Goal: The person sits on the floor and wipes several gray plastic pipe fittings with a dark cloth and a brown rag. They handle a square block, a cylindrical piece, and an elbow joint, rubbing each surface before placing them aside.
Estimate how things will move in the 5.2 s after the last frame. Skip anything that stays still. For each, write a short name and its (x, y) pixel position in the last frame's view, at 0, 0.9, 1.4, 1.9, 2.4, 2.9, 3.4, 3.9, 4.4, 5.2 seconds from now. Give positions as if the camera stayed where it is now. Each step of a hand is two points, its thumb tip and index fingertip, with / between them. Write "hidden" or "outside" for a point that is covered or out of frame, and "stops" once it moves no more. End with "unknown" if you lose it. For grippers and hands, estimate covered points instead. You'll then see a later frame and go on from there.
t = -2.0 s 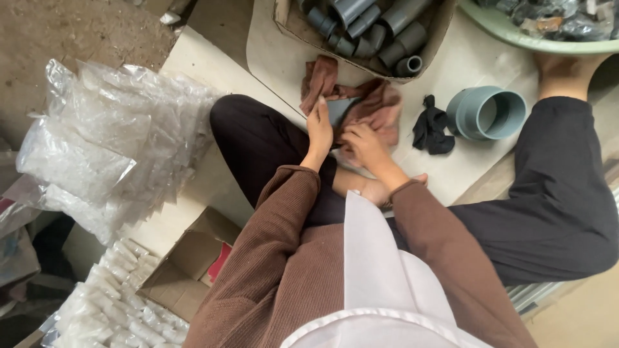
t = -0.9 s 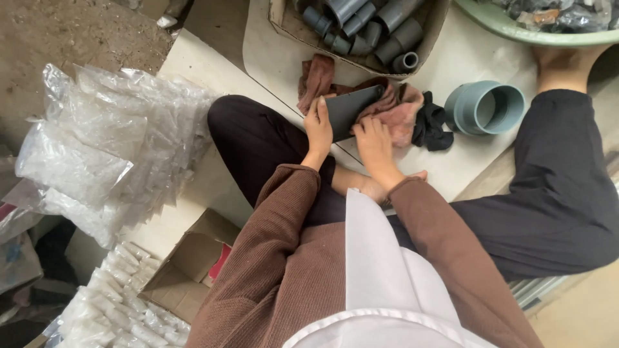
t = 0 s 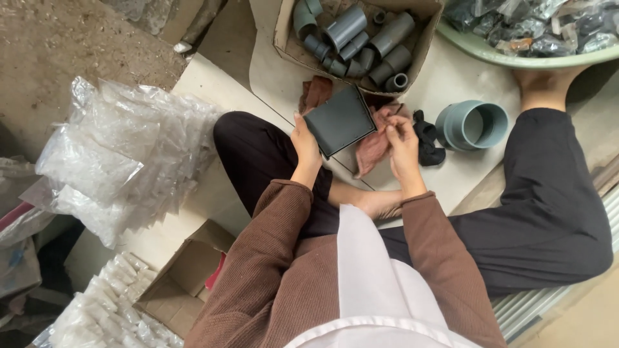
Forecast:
gray square plastic block: (339, 121) (353, 127) (314, 108) (308, 116) (308, 119) (304, 120) (315, 103) (308, 111) (314, 101) (328, 127)
brown rag: (377, 137) (369, 125) (361, 131) (354, 107) (349, 99) (348, 102) (344, 124) (343, 115) (346, 116) (366, 108)
left hand: (296, 112)/(313, 114) (366, 143)/(368, 114) (330, 110)/(339, 94) (294, 103)/(297, 90) (294, 101)/(295, 90) (292, 97)/(292, 85) (293, 96)/(305, 79) (291, 98)/(308, 78) (296, 94)/(300, 79) (338, 129)/(330, 101)
right hand: (390, 123)/(392, 121) (371, 121)/(377, 116) (377, 121)/(376, 116) (313, 112)/(313, 100) (302, 103)/(295, 84) (303, 101)/(298, 82) (320, 137)/(318, 117) (315, 121)/(309, 106) (318, 125)/(312, 116) (346, 116)/(341, 104)

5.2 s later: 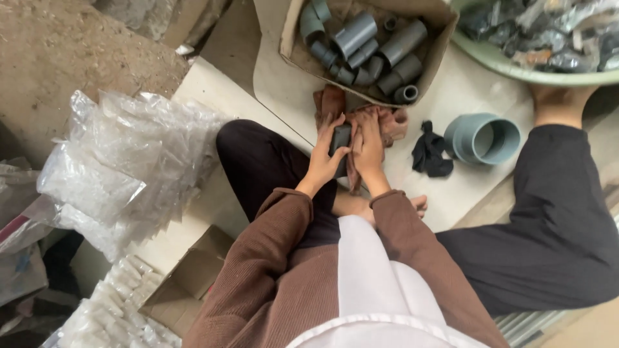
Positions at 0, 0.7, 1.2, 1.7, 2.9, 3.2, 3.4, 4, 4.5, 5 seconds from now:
gray square plastic block: (339, 145) (354, 150) (341, 153) (315, 127) (339, 127) (364, 135) (449, 135) (509, 136) (504, 134) (504, 134)
brown rag: (379, 126) (379, 137) (356, 111) (387, 137) (368, 158) (359, 127) stops
left hand: (350, 148)/(342, 119) (352, 162)/(351, 134) (322, 149)/(316, 120) (280, 124)/(273, 106) (309, 136)/(297, 111) (344, 128)/(335, 100) (439, 120)/(433, 90) (509, 119)/(493, 93) (426, 172)/(438, 143) (378, 184)/(388, 145)
right hand: (358, 133)/(352, 120) (386, 132)/(380, 127) (372, 144)/(367, 128) (417, 128)/(409, 128) (375, 150)/(375, 142) (409, 136)/(395, 129) (473, 154)/(481, 139) (519, 156)/(531, 148) (489, 157)/(481, 120) (443, 154)/(406, 117)

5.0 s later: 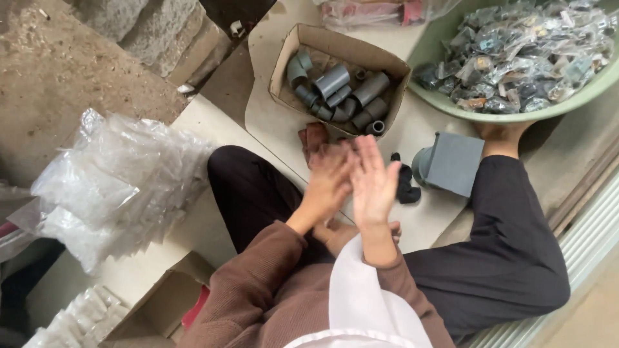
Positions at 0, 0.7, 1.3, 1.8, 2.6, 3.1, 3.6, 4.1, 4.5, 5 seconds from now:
black cloth: (405, 184) (405, 184) (405, 184) (405, 184) (374, 178) (368, 160) (351, 163) (347, 168) (373, 161) (349, 175)
gray cylindrical threaded pipe fitting: (332, 81) (325, 80) (361, 125) (351, 171) (339, 170) (347, 167) (349, 155) (340, 158) (336, 166) (338, 161)
left hand: (345, 195)/(352, 162) (310, 93)/(305, 79) (352, 154)/(325, 110) (364, 190)/(348, 155) (335, 149)/(329, 152) (332, 149)/(337, 141) (342, 145)/(346, 130) (325, 148)/(335, 132) (316, 154)/(336, 136) (326, 150)/(331, 135)
right hand: (394, 166)/(365, 140) (309, 89)/(343, 57) (370, 113)/(376, 102) (379, 165)/(364, 167) (369, 185)/(384, 176) (366, 164)/(375, 151) (354, 177)/(351, 154) (352, 168)/(362, 144) (374, 157)/(378, 148) (349, 185)/(337, 175)

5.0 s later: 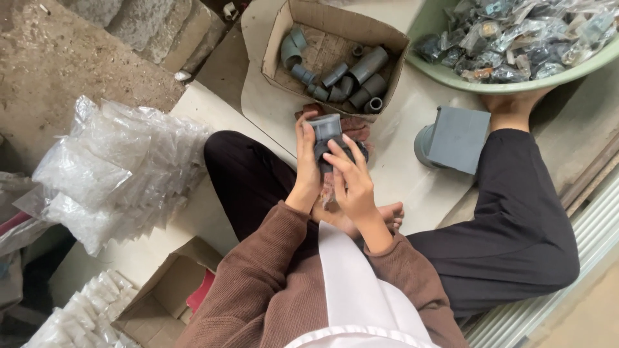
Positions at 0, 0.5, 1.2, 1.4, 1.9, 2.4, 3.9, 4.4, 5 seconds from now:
black cloth: (340, 153) (343, 143) (336, 157) (351, 135) (355, 151) (360, 148) (360, 175) (365, 171) (360, 175)
gray cylindrical threaded pipe fitting: (328, 138) (324, 146) (329, 155) (329, 157) (340, 153) (340, 147) (344, 145) (346, 144) (342, 150)
left hand: (311, 126)/(319, 110) (301, 127)/(318, 109) (316, 128)/(325, 123) (308, 131)/(324, 126) (325, 132)/(338, 119) (315, 122)/(354, 114) (352, 156)/(334, 112) (333, 134)/(328, 116) (322, 138)/(321, 121)
right hand: (338, 162)/(325, 152) (349, 153)/(342, 138) (342, 171)/(333, 160) (350, 156)/(351, 136) (366, 173)/(361, 143) (373, 159)/(365, 137) (370, 140)/(358, 153) (349, 164)/(356, 156) (341, 170)/(353, 161)

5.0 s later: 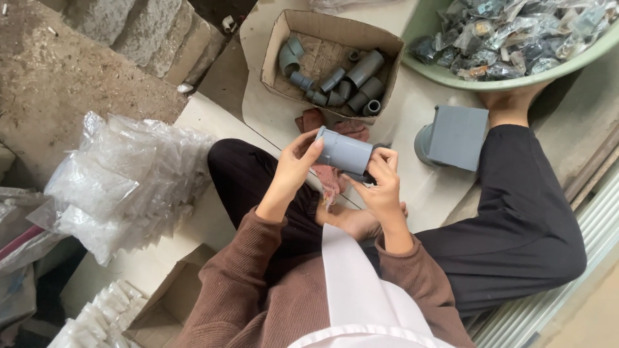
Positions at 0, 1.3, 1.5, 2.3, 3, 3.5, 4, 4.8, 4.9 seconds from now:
black cloth: (362, 176) (348, 200) (353, 197) (354, 172) (362, 182) (358, 174) (363, 161) (410, 177) (398, 171)
gray cylindrical threaded pipe fitting: (343, 152) (334, 158) (321, 153) (338, 169) (334, 171) (335, 177) (335, 173) (326, 147) (324, 152)
left hand: (323, 141)/(322, 125) (320, 171)/(335, 123) (291, 142)/(339, 133) (331, 147)/(335, 155) (312, 148)/(332, 158) (319, 150)/(337, 159) (319, 147)/(338, 159) (325, 137)/(310, 124) (324, 139)/(306, 124)
right hand: (343, 172)/(354, 162) (352, 173)/(344, 171) (337, 185)/(334, 181) (345, 177)/(348, 164) (366, 181)/(355, 166) (348, 201)/(335, 187) (345, 200)/(334, 188) (372, 154)/(381, 142) (366, 154)/(373, 148)

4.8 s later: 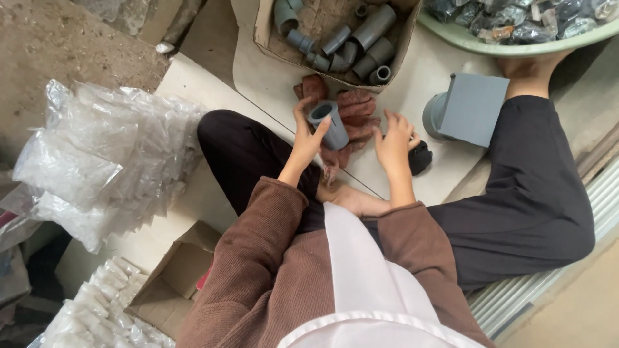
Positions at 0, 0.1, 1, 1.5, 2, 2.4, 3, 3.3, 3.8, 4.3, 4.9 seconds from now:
brown rag: (352, 111) (352, 111) (330, 99) (335, 96) (333, 96) (330, 96) (325, 85) (327, 89) (333, 100) (325, 86) (329, 86)
black cloth: (418, 158) (405, 151) stops
gray cylindrical threaded pipe fitting: (329, 125) (326, 129) (325, 129) (323, 123) (326, 124) (331, 122) (330, 109) (327, 117) (329, 121) (335, 110) (320, 110)
left hand: (328, 114)/(311, 97) (327, 116)/(306, 97) (316, 123)/(305, 109) (322, 118)/(312, 102) (316, 141)/(302, 129) (310, 132)/(310, 133) (320, 125)/(316, 111) (311, 122)/(302, 108) (313, 104)/(322, 93) (321, 106)/(334, 92) (305, 101)/(310, 105)
right hand: (377, 130)/(387, 116) (370, 129)/(378, 123) (345, 132)/(348, 113) (337, 131)/(337, 118) (334, 130)/(338, 109) (335, 129)/(344, 109) (332, 125)/(334, 104) (329, 130)/(329, 109) (341, 128)/(350, 106) (337, 137)/(332, 120) (327, 129)/(323, 113)

